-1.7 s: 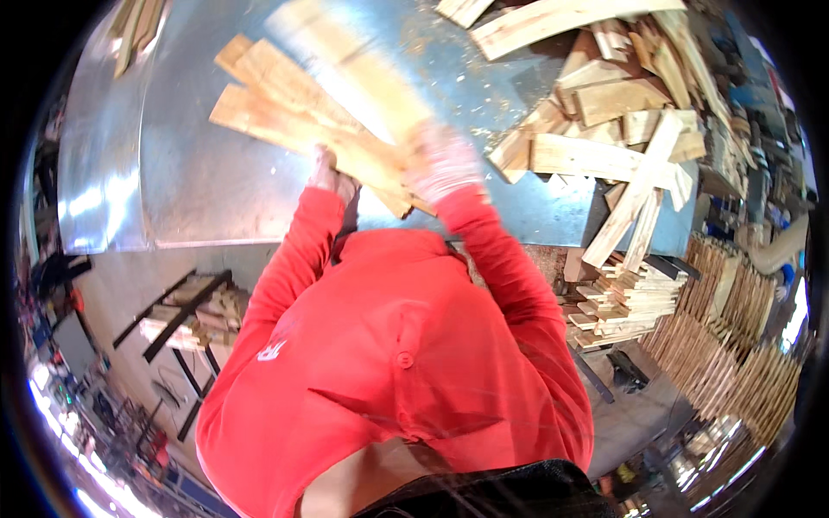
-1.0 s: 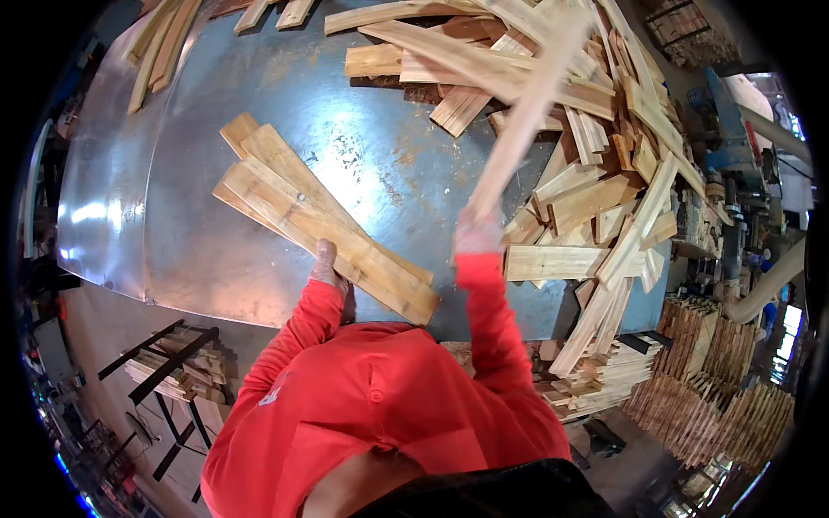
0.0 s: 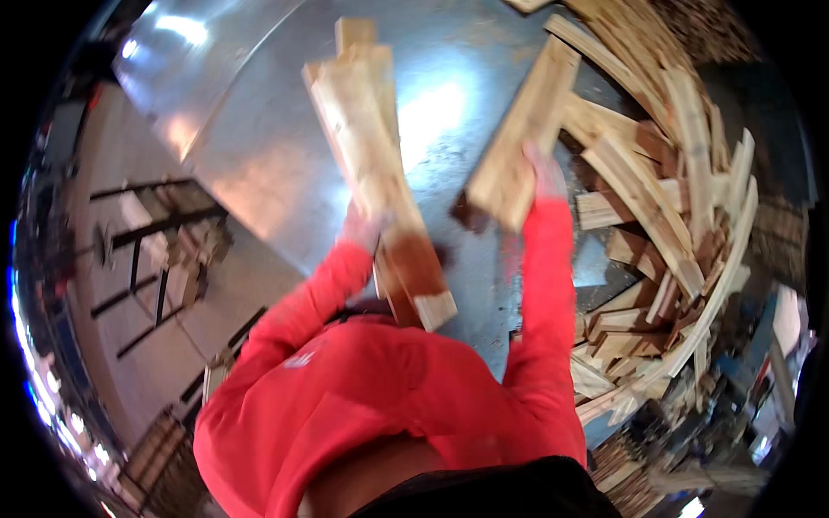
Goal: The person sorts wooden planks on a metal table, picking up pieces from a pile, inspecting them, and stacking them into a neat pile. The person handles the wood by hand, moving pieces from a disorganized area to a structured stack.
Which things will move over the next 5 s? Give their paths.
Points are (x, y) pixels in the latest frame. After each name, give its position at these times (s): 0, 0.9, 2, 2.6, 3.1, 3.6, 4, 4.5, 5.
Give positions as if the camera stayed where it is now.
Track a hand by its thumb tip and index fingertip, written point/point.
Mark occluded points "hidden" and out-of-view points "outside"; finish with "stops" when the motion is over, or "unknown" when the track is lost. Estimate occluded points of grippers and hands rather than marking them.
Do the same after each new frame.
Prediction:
bundle of wooden planks: (372, 168) (323, 140) (303, 89) (252, 85) stops
wooden plank: hidden hidden hidden (627, 194) (482, 146) hidden hidden hidden hidden
bundle of wooden planks: hidden hidden hidden hidden hidden (494, 51) (561, 2) (414, 158) (409, 188)
wooden plank: hidden hidden hidden hidden hidden (535, 208) (513, 227) (441, 178) (410, 174)
wooden plank: hidden hidden hidden hidden hidden hidden hidden (518, 255) (496, 192)
left hand: (390, 211)/(374, 191) (307, 188)/(288, 156) (272, 124)/(252, 81) (345, 164)/(344, 123) (458, 186)/(459, 161) (449, 47)/(489, 25) (482, 17)/outside (411, 175)/(418, 176) (398, 190)/(407, 186)
right hand: (520, 146)/(514, 143) (335, 219)/(341, 208) (245, 183)/(262, 164) (574, 262)/(617, 268) (651, 187)/(682, 157) (536, 276)/(580, 250) (507, 292)/(561, 268) (415, 205)/(466, 184) (462, 243)/(513, 228)

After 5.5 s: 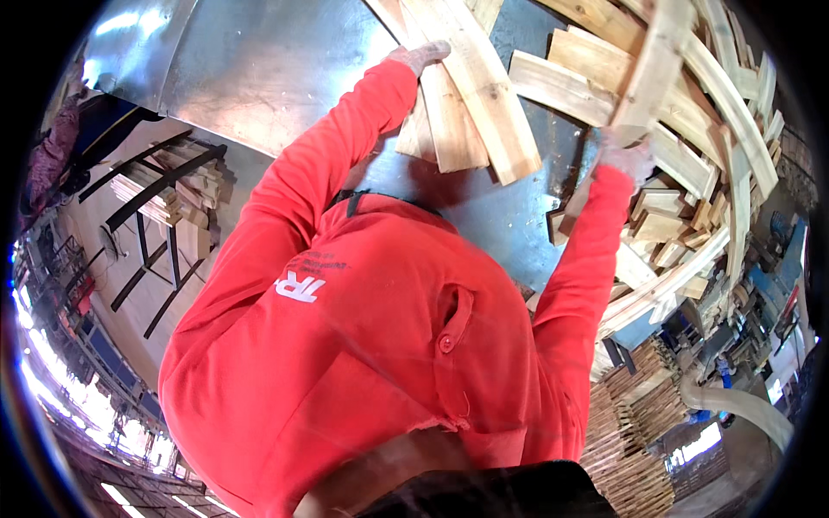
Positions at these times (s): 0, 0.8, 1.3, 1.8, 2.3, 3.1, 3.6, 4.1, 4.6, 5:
bundle of wooden planks: (453, 65) (362, 37) (361, 38) (344, 62) (342, 12) (229, 34) stops
wooden plank: hidden (623, 114) (499, 18) hidden hidden hidden hidden hidden hidden hidden
wooden plank: hidden hidden hidden hidden hidden (626, 62) (637, 108) (529, 83) hidden hidden
bundle of wooden planks: hidden hidden hidden hidden hidden hidden (533, 74) (539, 75) (517, 94) (494, 75)
wooden plank: hidden hidden hidden hidden hidden hidden hidden (650, 117) (511, 74) (493, 47)
wooden plank: hidden hidden hidden hidden hidden hidden hidden hidden (700, 163) (500, 48)
left hand: (443, 46)/(440, 52) (375, 80)/(321, 30) (371, 46)/(324, 12) (314, 39)/(329, 29) (262, 36)/(262, 38) (355, 9)/outside (541, 79)/(525, 70) (531, 100)/(520, 80) (508, 78)/(509, 75) (482, 60)/(488, 56)
right hand: (601, 127)/(647, 138) (411, 82)/(422, 64) (487, 48)/(501, 37) (381, 76)/(375, 70) (269, 70)/(289, 45) (556, 73)/(586, 78) (614, 103)/(661, 121) (633, 96)/(684, 103) (671, 115)/(714, 164) (511, 134)/(539, 94)

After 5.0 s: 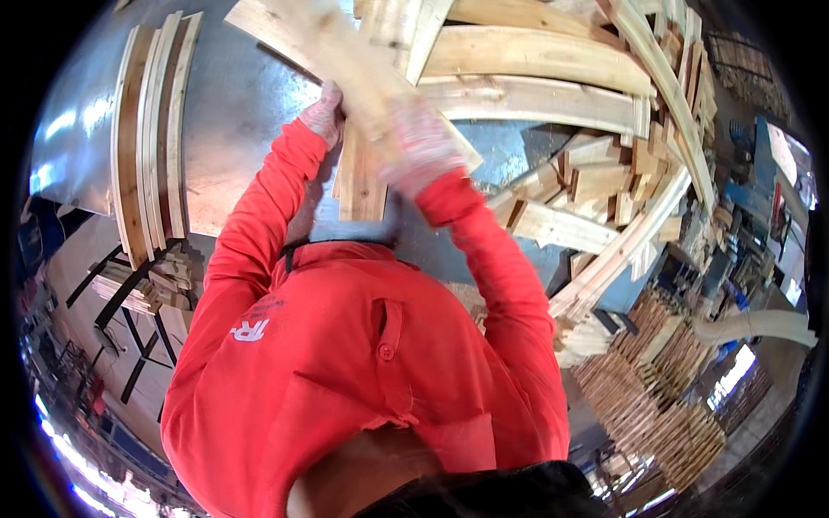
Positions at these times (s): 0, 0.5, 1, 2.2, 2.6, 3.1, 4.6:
bundle of wooden planks: (367, 97) (228, 117) (309, 67) (266, 88) (192, 82) (162, 100) (145, 148)
wooden plank: (356, 71) (245, 107) hidden hidden hidden hidden hidden
wooden plank: (356, 71) (219, 118) hidden hidden hidden hidden hidden
wooden plank: (531, 101) (496, 83) hidden hidden hidden hidden hidden
bundle of wooden planks: hidden hidden hidden hidden hidden outside (269, 95)
left hand: (347, 89)/(358, 80) (207, 102)/(212, 86) (309, 88)/(261, 63) (228, 138)/(249, 129) (177, 182)/(154, 167) (150, 197)/(114, 181) (277, 100)/(279, 102)
right hand: (397, 148)/(409, 98) (518, 98)/(515, 73) (304, 71)/(325, 69) (246, 113)/(250, 90) (185, 180)/(191, 147) (462, 0)/outside (450, 33)/outside

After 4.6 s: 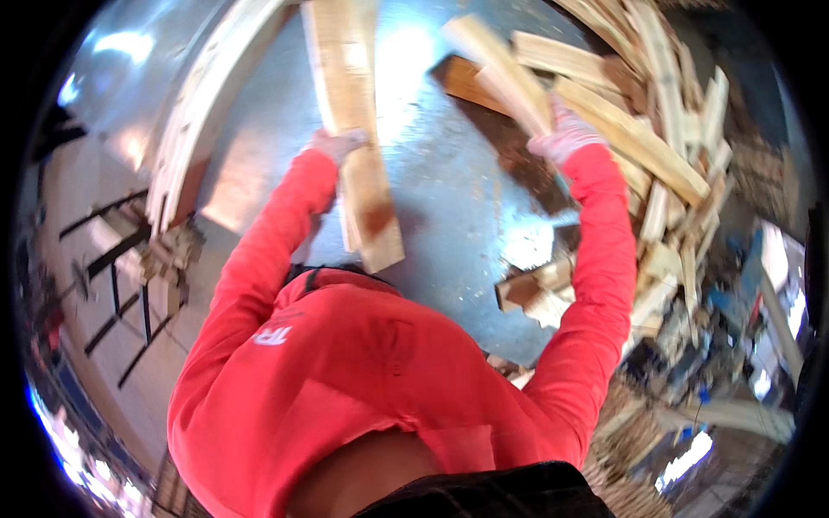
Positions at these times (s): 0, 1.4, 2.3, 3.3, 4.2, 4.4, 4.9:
bundle of wooden planks: (207, 97) (207, 97) (207, 97) (212, 109) (211, 124) (230, 112) (223, 106)
bundle of wooden planks: (352, 123) (363, 117) (288, 93) hidden hidden hidden hidden
wooden plank: hidden hidden hidden hidden (157, 174) (108, 313) (143, 241)
left hand: (361, 132)/(357, 131) (349, 164)/(333, 160) outside (146, 206)/(153, 206) (176, 316)/(165, 300) (144, 333)/(140, 329) (164, 273)/(169, 272)
right hand: (535, 133)/(542, 95) (341, 150)/(368, 120) (257, 164)/(277, 135) (260, 4)/outside outside (293, 99)/(325, 87) (277, 86)/(308, 79)

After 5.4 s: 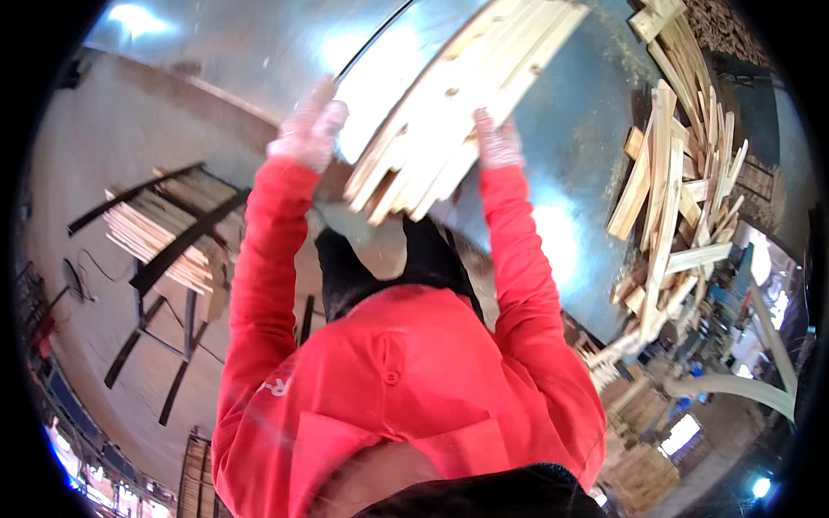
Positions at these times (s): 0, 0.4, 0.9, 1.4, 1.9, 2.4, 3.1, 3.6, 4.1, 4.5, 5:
bundle of wooden planks: (453, 104) outside outside (276, 16) stops
bundle of wooden planks: hidden hidden (643, 197) (518, 165) (524, 162) (509, 168) (502, 173) (453, 142) (452, 124) (490, 132) (465, 128)
wooden plank: hidden hidden (704, 266) (710, 270) (648, 221) hidden hidden hidden hidden hidden hidden
wooden plank: hidden hidden hidden hidden (699, 227) (651, 206) hidden hidden hidden hidden hidden
pale wooden planks: hidden hidden hidden hidden hidden hidden (675, 201) (666, 226) (549, 158) hidden hidden
wide golden wooden plank: hidden hidden hidden hidden hidden (631, 164) (631, 164) (631, 164) (631, 164) (631, 164) (647, 190)
left hand: (337, 111)/(321, 91) (254, 43)/(235, 25) (269, 53)/(247, 3) (606, 232)/(594, 222) (607, 212)/(597, 203) (599, 190)/(594, 181) (587, 194)/(581, 187) (585, 150)/(562, 142) (572, 144)/(523, 109) (576, 206)/(551, 147) (555, 200)/(548, 149)
right hand: (475, 115)/(493, 105) (282, 79)/(315, 50) (654, 233)/(670, 251) (676, 247)/(689, 267) (643, 237)/(657, 209) (623, 157)/(632, 142) (664, 215)/(685, 190) (682, 221)/(659, 199) (567, 125)/(563, 112) (578, 150)/(580, 152) (658, 204)/(630, 177)

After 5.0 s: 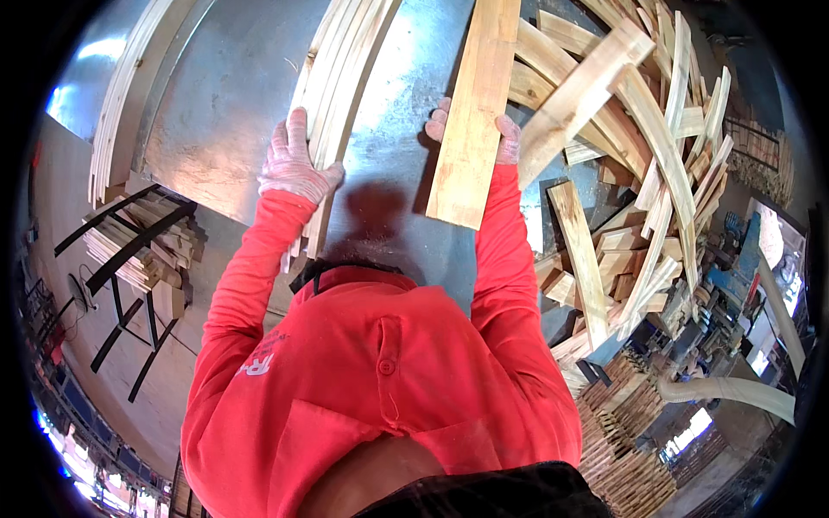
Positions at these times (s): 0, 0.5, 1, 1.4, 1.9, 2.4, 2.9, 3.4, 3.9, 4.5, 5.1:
bundle of wooden planks: (330, 110) (333, 113) (317, 152) stops
wide golden wooden plank: (475, 104) (483, 97) outside hidden hidden hidden hidden hidden hidden hidden hidden
wooden plank: hidden hidden (560, 35) (548, 49) (453, 108) (394, 125) (247, 94) (261, 110) (256, 123) (256, 135) (255, 97)
reddish wooden plank: hidden hidden hidden hidden (622, 104) (557, 140) (475, 154) (419, 110) (419, 136) (406, 141) (341, 133)
left hand: (334, 163)/(294, 111) (339, 177)/(290, 126) (312, 43)/(317, 33) unknown
right hand: (508, 120)/(458, 97) (489, 103)/(487, 89) (537, 54)/(576, 25) (520, 85)/(571, 63) (494, 106)/(552, 103) (515, 180)/(535, 146) (492, 215)/(453, 167) (423, 152)/(443, 141) (410, 167)/(391, 150) (407, 173)/(426, 152) (509, 154)/(571, 129)

